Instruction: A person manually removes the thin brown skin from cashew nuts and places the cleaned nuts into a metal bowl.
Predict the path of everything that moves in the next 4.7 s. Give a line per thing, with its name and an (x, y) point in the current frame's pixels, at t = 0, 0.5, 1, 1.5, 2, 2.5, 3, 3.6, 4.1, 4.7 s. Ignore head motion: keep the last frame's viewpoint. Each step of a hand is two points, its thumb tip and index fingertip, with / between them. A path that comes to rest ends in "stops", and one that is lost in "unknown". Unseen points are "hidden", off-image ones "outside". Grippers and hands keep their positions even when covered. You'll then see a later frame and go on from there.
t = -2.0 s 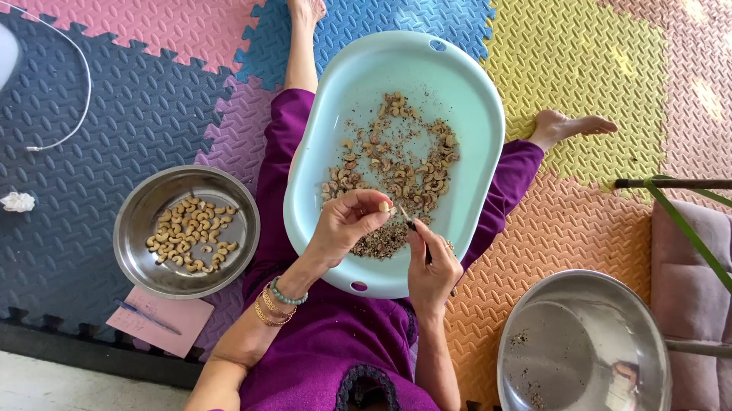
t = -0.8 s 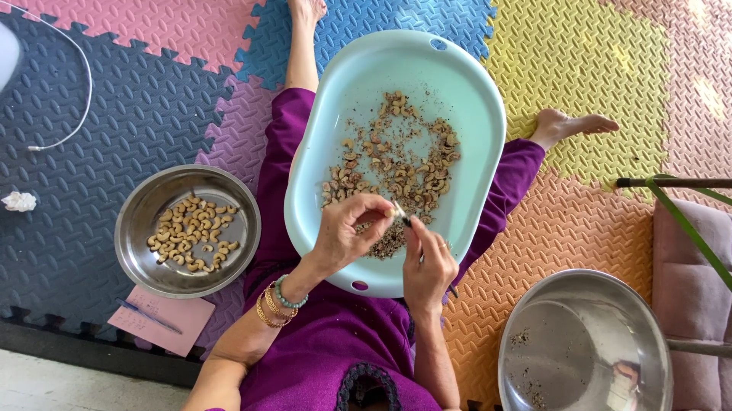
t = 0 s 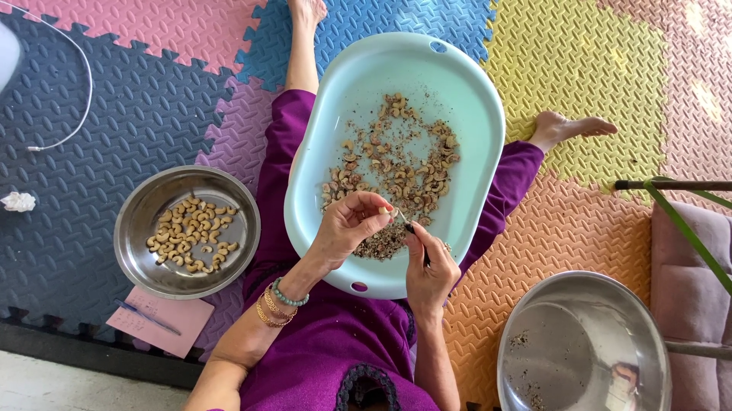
small black-handled knife: (412, 231) (411, 235) (408, 236) (406, 233) (416, 233) (413, 231) (408, 237) (405, 246) stops
cashew nut: (387, 211) (387, 211) (388, 214) (385, 216) (391, 218) (392, 226) stops
left hand: (389, 219)/(386, 206) (389, 221)/(384, 209) (390, 224)/(383, 213) (388, 225)/(382, 214) (387, 225)/(392, 212) (387, 232)/(393, 220) (389, 247)/(395, 226) (379, 246)/(385, 224) (379, 238)/(390, 222) (380, 238)/(391, 223)
right hand: (413, 234)/(412, 225) (413, 240)/(414, 232) (412, 242)/(413, 231) (408, 237)/(408, 228) (415, 239)/(415, 229) (398, 235)/(400, 230) (396, 236)/(393, 237) (401, 247)/(394, 236) stops

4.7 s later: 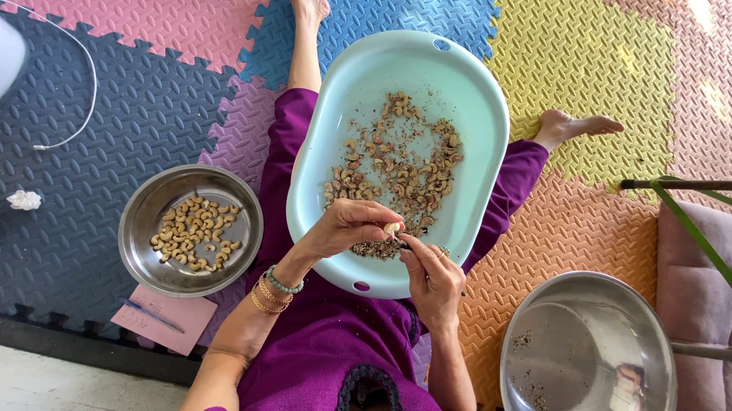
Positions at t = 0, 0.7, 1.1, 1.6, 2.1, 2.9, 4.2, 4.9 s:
small black-handled knife: (408, 248) (402, 243) (413, 237) (404, 242) (400, 240) (403, 229) (426, 228) (413, 234)
cashew nut: (391, 228) (389, 225) (387, 225) (385, 222) (387, 222) (379, 211) hidden hidden
left hand: (383, 237)/(395, 222) (383, 234)/(391, 218) (380, 230)/(390, 215) (376, 226)/(389, 211) (381, 228)/(390, 214) (364, 198)/(376, 202) (370, 192)/(373, 196) (387, 206)/(391, 198)
right hand: (407, 251)/(402, 238) (403, 244)/(402, 234) (405, 244)/(402, 232) (402, 246)/(396, 235) (401, 243)/(397, 229) (409, 236)/(399, 228) (429, 234)/(421, 229) (414, 238)/(411, 231)

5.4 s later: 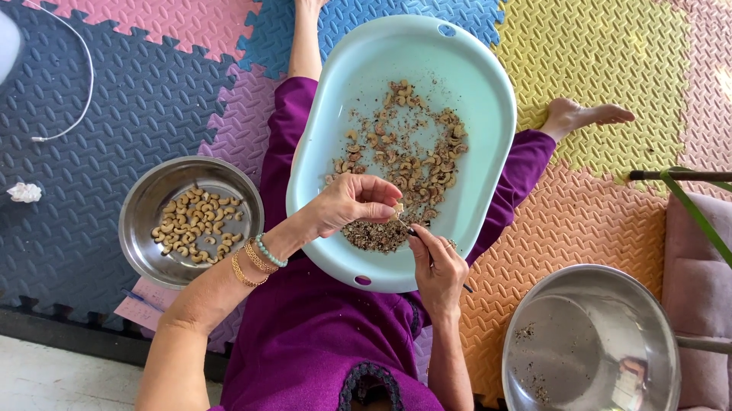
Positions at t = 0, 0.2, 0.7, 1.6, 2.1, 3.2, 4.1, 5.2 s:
cashew nut: (397, 209) (396, 209) (400, 210) (400, 214) (399, 214) (398, 214) (396, 218) (400, 224)
left hand: (393, 211)/(397, 194) (391, 211)/(396, 195) (392, 214)/(396, 205) (393, 215)/(397, 207) stops

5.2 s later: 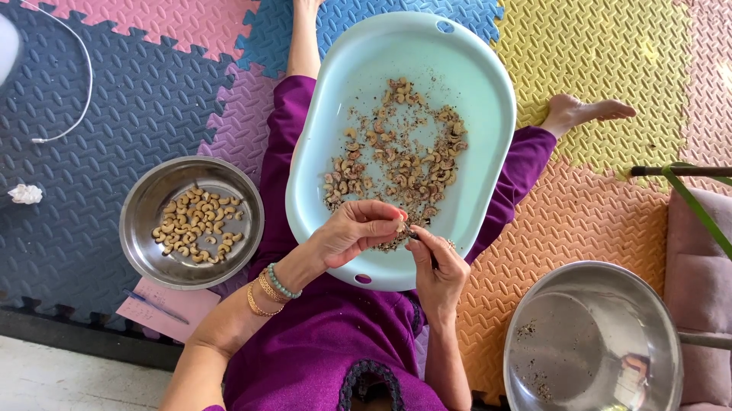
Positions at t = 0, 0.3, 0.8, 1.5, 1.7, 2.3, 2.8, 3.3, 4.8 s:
small black-handled knife: (414, 236) (417, 239) (413, 240) (412, 238) (412, 238) (414, 238) (415, 238) (450, 228) (411, 238)
cashew nut: (399, 225) (394, 218) (394, 221) (395, 223) (395, 223) (394, 230) (394, 227) (240, 208) (244, 212)
left hand: (390, 225)/(396, 212) (387, 219)/(390, 205) (387, 220)/(390, 207) (390, 223)/(393, 210) (389, 222)/(391, 210) (388, 227)/(394, 216) (389, 225)/(395, 213) (242, 217)/(241, 194) (385, 241)/(398, 215)
right hand: (416, 240)/(414, 229) (417, 244)/(418, 232) (414, 242)/(414, 233) (414, 238)/(416, 231) (414, 238)/(415, 229) (418, 243)/(412, 234) (415, 241)/(412, 233) (453, 237)/(451, 230) (413, 243)/(410, 232)

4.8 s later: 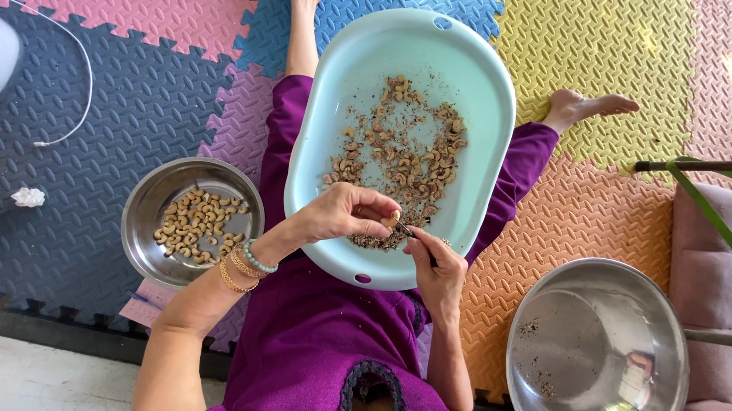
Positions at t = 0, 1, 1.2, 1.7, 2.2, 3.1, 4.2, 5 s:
left hand: (384, 239)/(397, 212) (391, 238)/(400, 208) (391, 237)/(401, 208) (393, 233)/(400, 202) (389, 228)/(393, 204) (395, 226)/(394, 203) (384, 208)/(391, 200) (384, 206)/(388, 202)

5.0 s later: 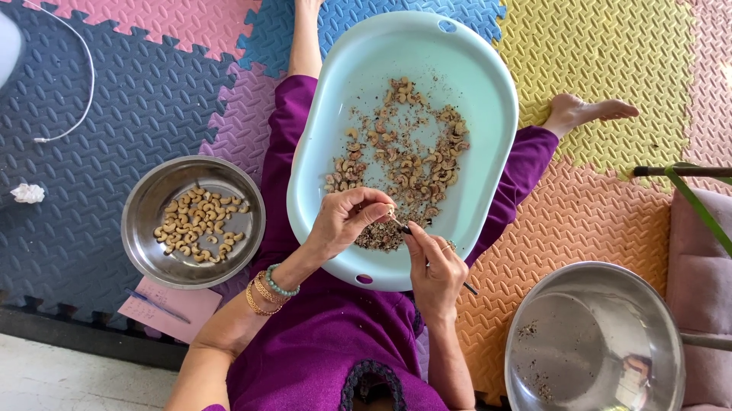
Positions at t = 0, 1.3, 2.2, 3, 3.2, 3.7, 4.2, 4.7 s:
left hand: (385, 207)/(389, 203) (385, 224)/(394, 211) (384, 225)/(388, 208) (377, 215)/(385, 202) (375, 216)/(384, 201) (383, 223)/(392, 202) stops

